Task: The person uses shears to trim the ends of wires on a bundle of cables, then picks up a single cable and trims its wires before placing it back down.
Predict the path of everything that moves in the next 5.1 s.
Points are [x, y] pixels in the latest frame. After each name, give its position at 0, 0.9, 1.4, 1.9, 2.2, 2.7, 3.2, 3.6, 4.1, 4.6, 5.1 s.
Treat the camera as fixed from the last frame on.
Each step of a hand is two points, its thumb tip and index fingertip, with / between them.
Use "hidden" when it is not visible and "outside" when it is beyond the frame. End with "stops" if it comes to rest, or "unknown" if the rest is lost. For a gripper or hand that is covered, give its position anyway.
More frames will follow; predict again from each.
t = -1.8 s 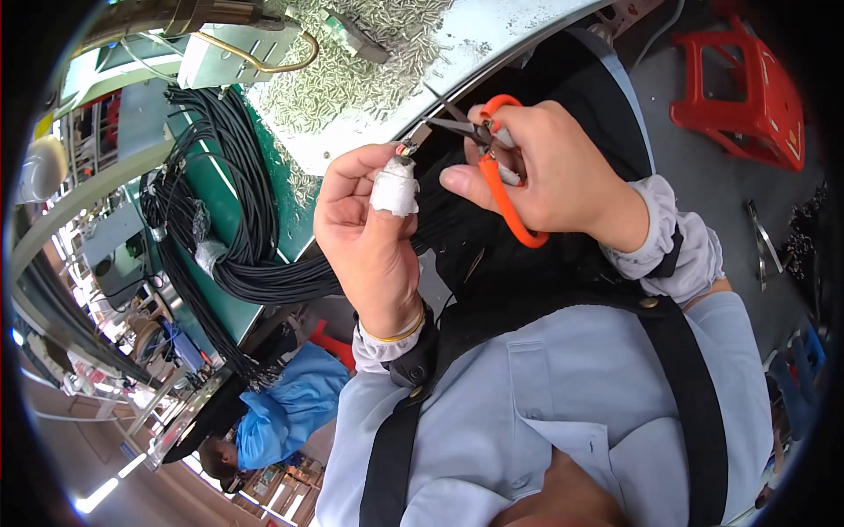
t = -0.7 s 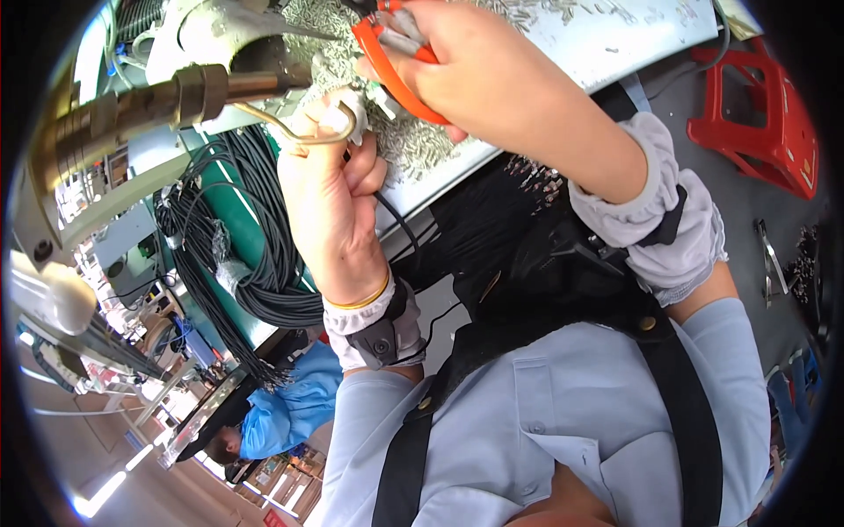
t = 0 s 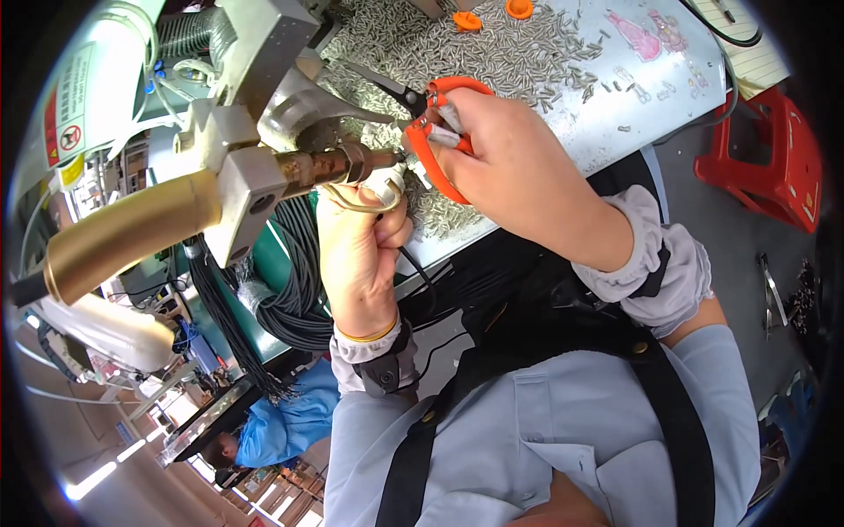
orange-handled shears: [429, 116] [545, 262] [638, 257] [614, 246] [616, 235] [606, 243] [593, 266] [435, 333] [297, 283] [307, 292] [341, 382]
bunch of black cables with metal plugs: [302, 250] [302, 250] [302, 250] [302, 250] [277, 218] [274, 206] [236, 263] [239, 290] [201, 375] [232, 403] [263, 454]
single black cable with metal plug: [411, 261] [495, 294] [568, 292] hidden hidden hidden hidden hidden hidden hidden hidden
left hand: [377, 179]/[375, 174] [463, 301]/[460, 264] [426, 243]/[423, 225] [310, 233]/[275, 242] [331, 220]/[301, 223] [311, 204]/[287, 199] [260, 229]/[252, 213] [253, 238]/[264, 230] [190, 329]/[189, 307] [205, 400]/[195, 385] [236, 410]/[220, 388]
right hand: [426, 137]/[452, 135] [515, 276]/[529, 285] [621, 269]/[623, 267] [588, 234]/[601, 249] [587, 223]/[601, 238] [571, 227]/[590, 245] [560, 262]/[576, 270] [415, 348]/[426, 342] [307, 291]/[280, 284] [307, 314]/[290, 297] [345, 402]/[340, 381]

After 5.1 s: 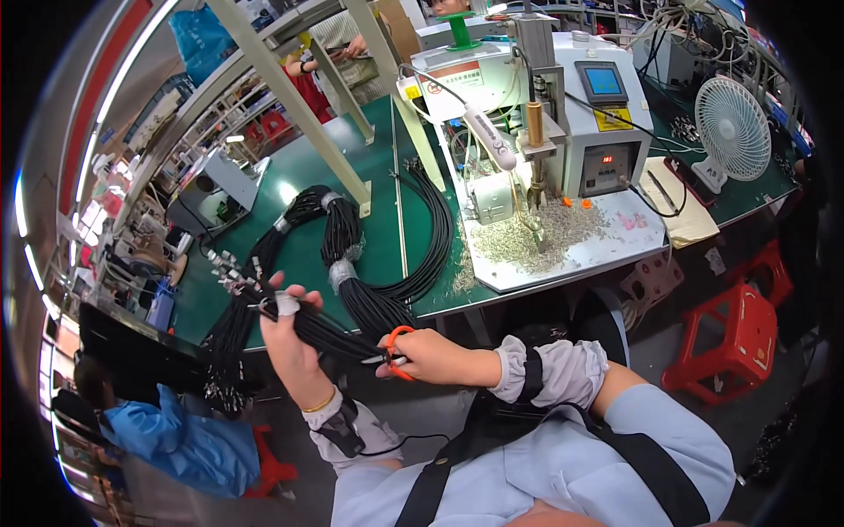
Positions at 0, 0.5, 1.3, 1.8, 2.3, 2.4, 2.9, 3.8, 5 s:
orange-handled shears: [393, 353] [411, 341] [448, 326] [494, 302] [482, 305] [481, 306] [497, 309] [546, 310] [565, 341]
bunch of black cables with metal plugs: [310, 325] [357, 329] [382, 308] [347, 316] [401, 286] [401, 286] [393, 281] [439, 322] [493, 356]
left hand: [294, 297]/[286, 279] [405, 337]/[380, 289] [415, 307]/[409, 276] [357, 303]/[347, 282] [439, 286]/[431, 256] [438, 282]/[428, 253] [414, 257]/[410, 236] [461, 317]/[466, 295] [565, 338]/[568, 321]
right hand: [381, 374]/[388, 356] [405, 347]/[403, 334] [424, 323]/[429, 323] [456, 302]/[449, 301] [448, 302]/[440, 297] [450, 300]/[447, 295] [465, 301]/[459, 299] [520, 326]/[520, 312] [551, 354]/[541, 306]

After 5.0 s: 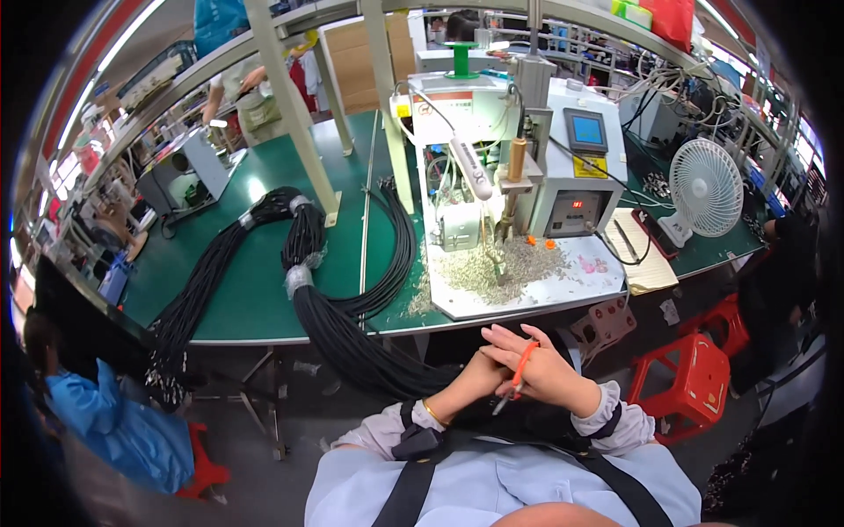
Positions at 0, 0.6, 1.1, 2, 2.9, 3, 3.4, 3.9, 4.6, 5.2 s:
orange-handled shears: [518, 374] [566, 352] [553, 309] [525, 342] [526, 328] [530, 320] [530, 324] [493, 344] [512, 261] [509, 266]
bunch of black cables with metal plugs: [442, 382] [510, 353] [493, 316] [473, 309] [465, 317] [465, 312] [466, 307] [456, 301] [469, 302] [474, 301]
left hand: [517, 372]/[521, 355] [526, 354]/[528, 344] [512, 330]/[515, 322] [489, 321]/[489, 304] [490, 326]/[484, 311] [491, 326]/[484, 311] [485, 319]/[482, 308] [478, 313]/[476, 307] [480, 265]/[477, 268] [481, 268]/[477, 268]
right hand: [502, 386]/[498, 337] [544, 336]/[546, 312] [529, 305]/[531, 297] [516, 317]/[518, 307] [510, 320]/[514, 315] [511, 318]/[511, 316] [509, 322]/[510, 330] [482, 345]/[501, 355] [500, 265]/[503, 274] [500, 267]/[503, 277]

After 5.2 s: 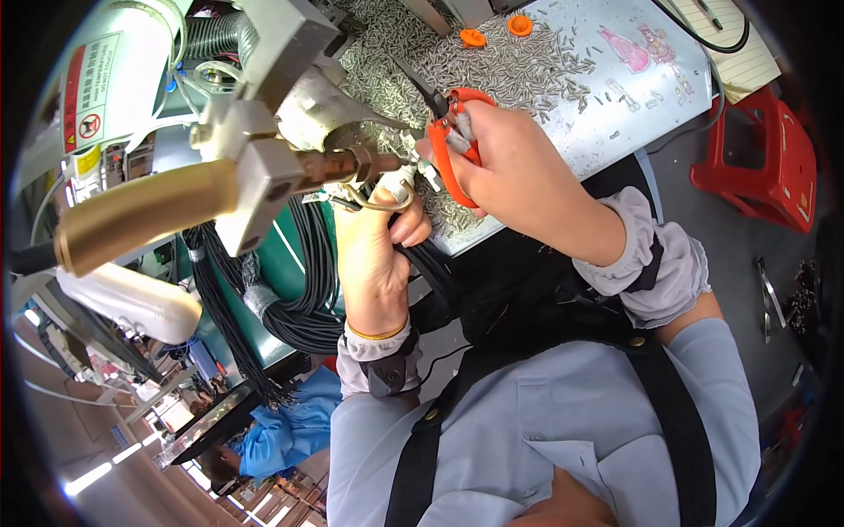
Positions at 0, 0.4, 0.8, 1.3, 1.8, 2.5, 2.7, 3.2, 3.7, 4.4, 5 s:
orange-handled shears: [448, 126] [499, 164] [515, 196] [518, 261] [510, 277] [516, 246] [512, 279] [526, 247] [495, 267] [444, 117] [439, 126]
bunch of black cables with metal plugs: [415, 253] [375, 253] [391, 271] [385, 283] [403, 293] [403, 294] [405, 293] [401, 281] [381, 282] [408, 245] [410, 250]
left hand: [394, 179]/[391, 175] [408, 229]/[410, 207] [438, 270]/[437, 237] [445, 261]/[433, 248] [453, 260]/[430, 242] [455, 267]/[432, 242] [457, 268]/[434, 243] [454, 275]/[438, 246] [436, 274]/[422, 246] [390, 169]/[385, 162] [389, 178]/[385, 171]
right hand: [427, 149]/[450, 149] [458, 181]/[470, 167] [465, 242]/[462, 236] [471, 256]/[465, 243] [473, 250]/[483, 237] [476, 240]/[480, 237] [481, 247]/[485, 245] [478, 253]/[480, 248] [482, 277]/[513, 261] [437, 142]/[449, 136] [436, 139]/[454, 145]

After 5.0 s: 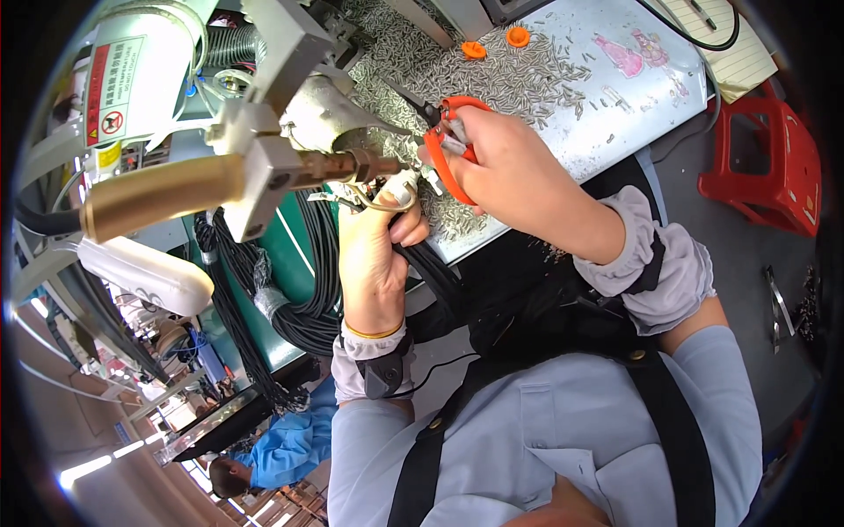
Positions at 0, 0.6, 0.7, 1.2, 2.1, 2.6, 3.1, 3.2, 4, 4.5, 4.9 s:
orange-handled shears: [442, 134] [507, 202] [534, 184] [596, 208] [589, 227] [549, 276] [533, 236] [528, 252] [535, 266] [516, 295] [537, 269]
bunch of black cables with metal plugs: [414, 253] [399, 274] [389, 275] [375, 323] [433, 308] [438, 288] [425, 288] [417, 281] [409, 291] [433, 306] [414, 281]
left hand: [395, 184]/[392, 177] [431, 267]/[434, 236] [428, 267]/[433, 235] [399, 322]/[403, 289] [469, 297]/[466, 279] [488, 288]/[493, 265] [471, 282]/[467, 259] [466, 282]/[461, 260] [462, 271]/[446, 248] [474, 281]/[459, 256] [466, 276]/[455, 253]
right hand: [439, 147]/[457, 152] [490, 187]/[500, 176] [507, 185]/[510, 176] [591, 212]/[585, 204] [578, 250]/[576, 246] [524, 260]/[501, 239] [502, 261]/[483, 225] [497, 267]/[483, 233] [482, 263]/[482, 251] [492, 259]/[493, 254] [487, 266]/[492, 261]

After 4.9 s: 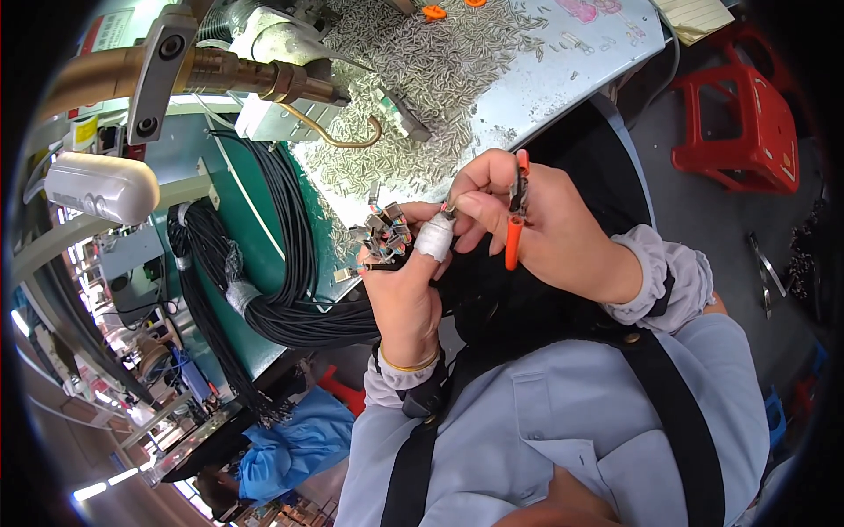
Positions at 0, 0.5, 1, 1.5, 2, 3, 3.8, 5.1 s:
orange-handled shears: [517, 208] [480, 221] [446, 98] [406, 86] [439, 98] [513, 256] [494, 176] [408, 82]
bunch of black cables with metal plugs: [386, 240] [363, 241] [381, 211] [381, 213] [369, 216] [364, 242] [373, 239] [376, 208]
left hand: [442, 229]/[427, 207] [414, 222]/[405, 204] [363, 143]/[363, 133] [358, 146]/[358, 136] [370, 161]/[374, 148] [419, 227]/[406, 207] [431, 220]/[409, 200] [358, 134]/[358, 132]
right hand: [463, 208]/[468, 207] [473, 236]/[504, 224] [425, 112]/[447, 119] [401, 101]/[418, 106] [415, 125]/[427, 117] [455, 201]/[451, 180] [448, 191]/[450, 191] [405, 102]/[413, 104]

